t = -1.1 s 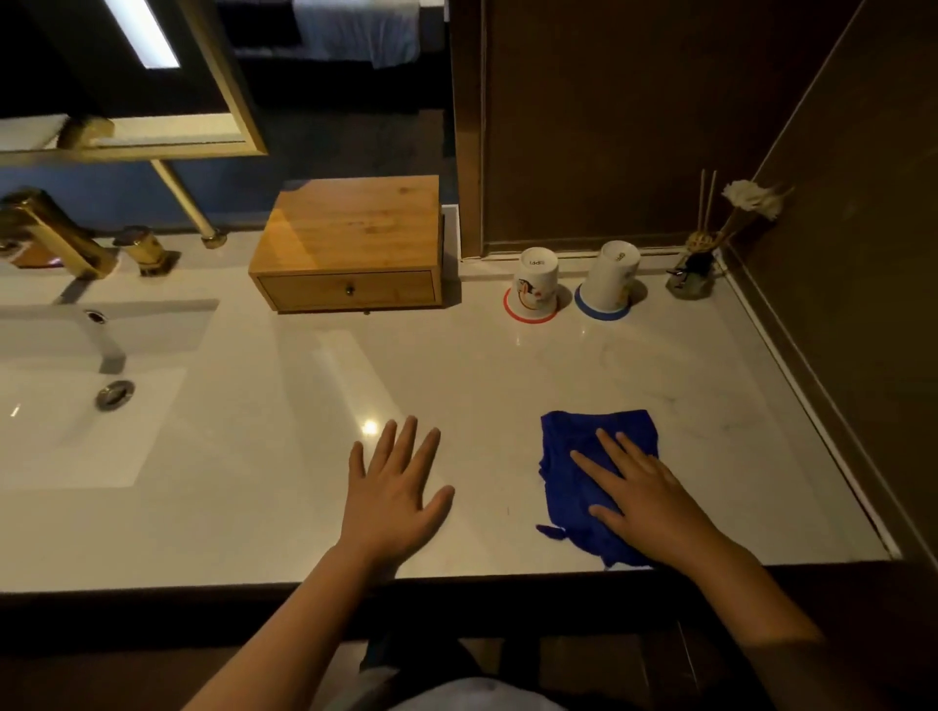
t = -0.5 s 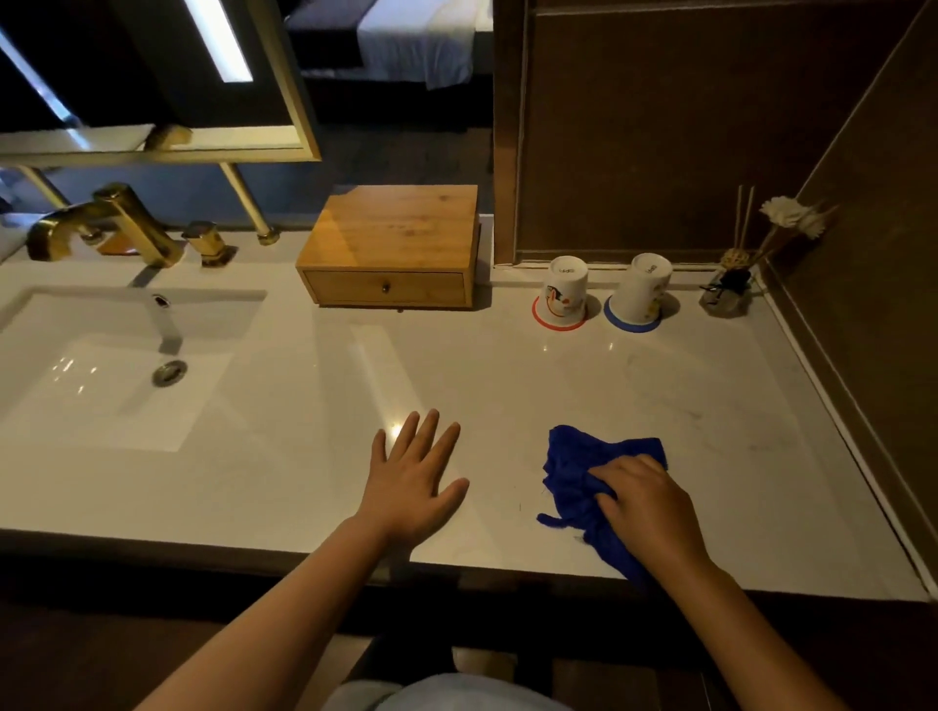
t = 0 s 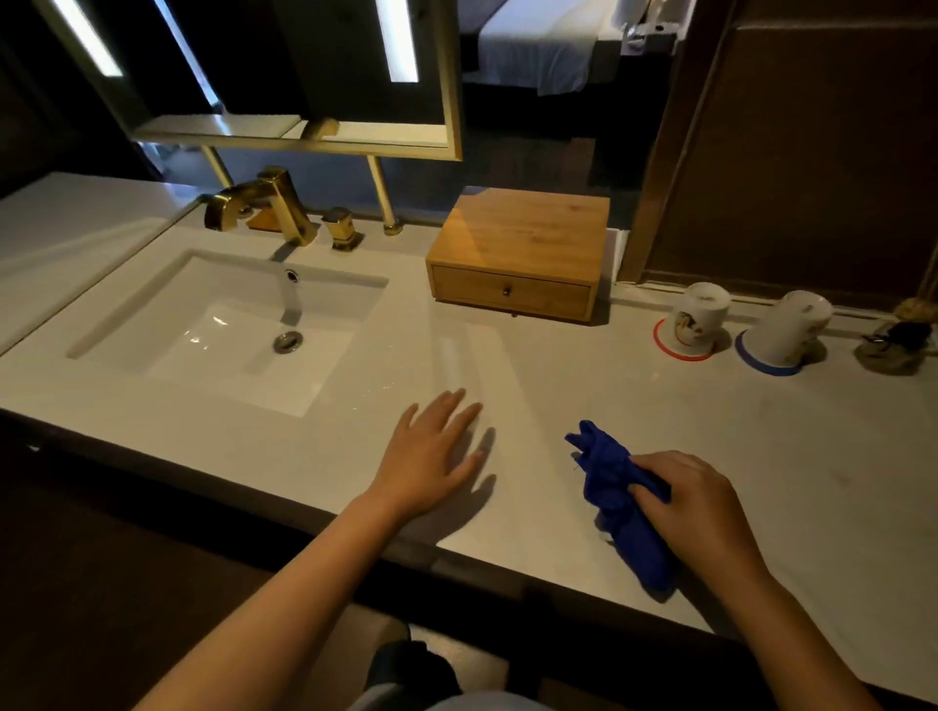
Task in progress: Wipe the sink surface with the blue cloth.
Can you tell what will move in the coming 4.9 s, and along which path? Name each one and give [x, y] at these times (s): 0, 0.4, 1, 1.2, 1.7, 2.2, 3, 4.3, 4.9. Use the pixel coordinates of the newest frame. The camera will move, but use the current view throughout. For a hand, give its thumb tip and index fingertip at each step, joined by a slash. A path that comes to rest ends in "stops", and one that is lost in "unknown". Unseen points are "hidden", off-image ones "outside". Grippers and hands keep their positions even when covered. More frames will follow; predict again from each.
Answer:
blue cloth: [626, 503] [478, 462] [388, 463] [379, 459] [402, 437] [320, 367] [419, 431] [405, 323] [344, 352]
left hand: [481, 447]/[477, 398] [284, 401]/[290, 372] [258, 410]/[283, 394] stops
right hand: [635, 481]/[622, 464] [493, 445]/[483, 430] [369, 459]/[422, 432] [340, 478]/[413, 428] [370, 417]/[433, 398] [311, 362]/[318, 345] [402, 413]/[447, 402] [386, 315]/[404, 294] [351, 325]/[346, 313]

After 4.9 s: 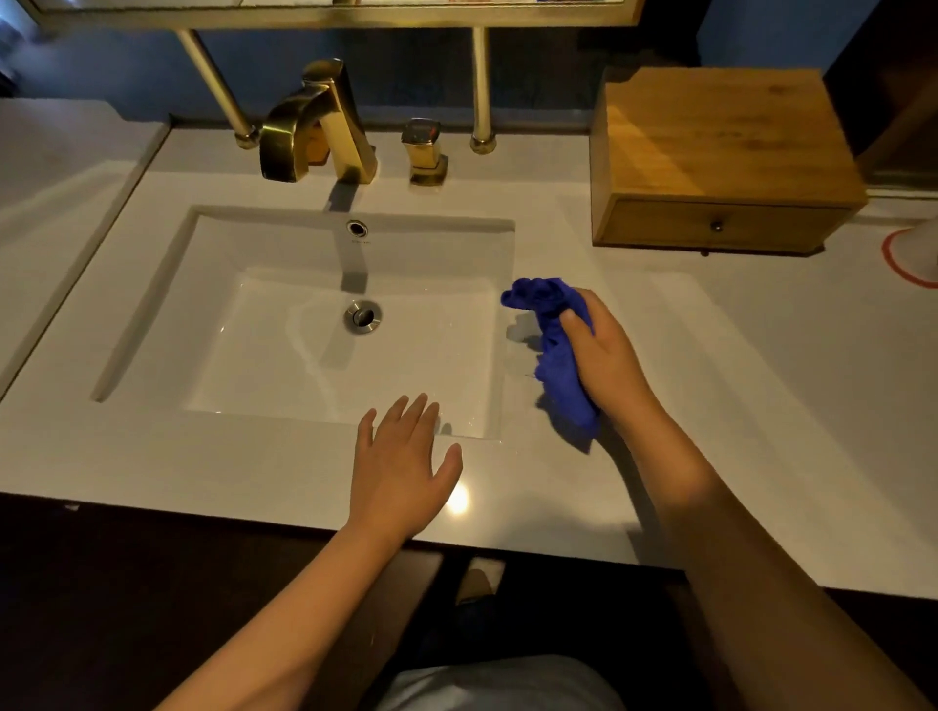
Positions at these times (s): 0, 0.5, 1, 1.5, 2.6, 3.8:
blue cloth: [560, 352] [643, 482] [523, 416] [505, 405] [709, 393] outside
left hand: [453, 443]/[435, 401] [454, 444]/[431, 402] [452, 444]/[430, 399] [454, 442]/[430, 399] [553, 446]/[526, 368] [668, 486]/[621, 410]
right hand: [562, 312]/[542, 292] [619, 492]/[629, 429] [501, 426]/[517, 385] [511, 425]/[494, 391] [733, 411]/[740, 377] outside

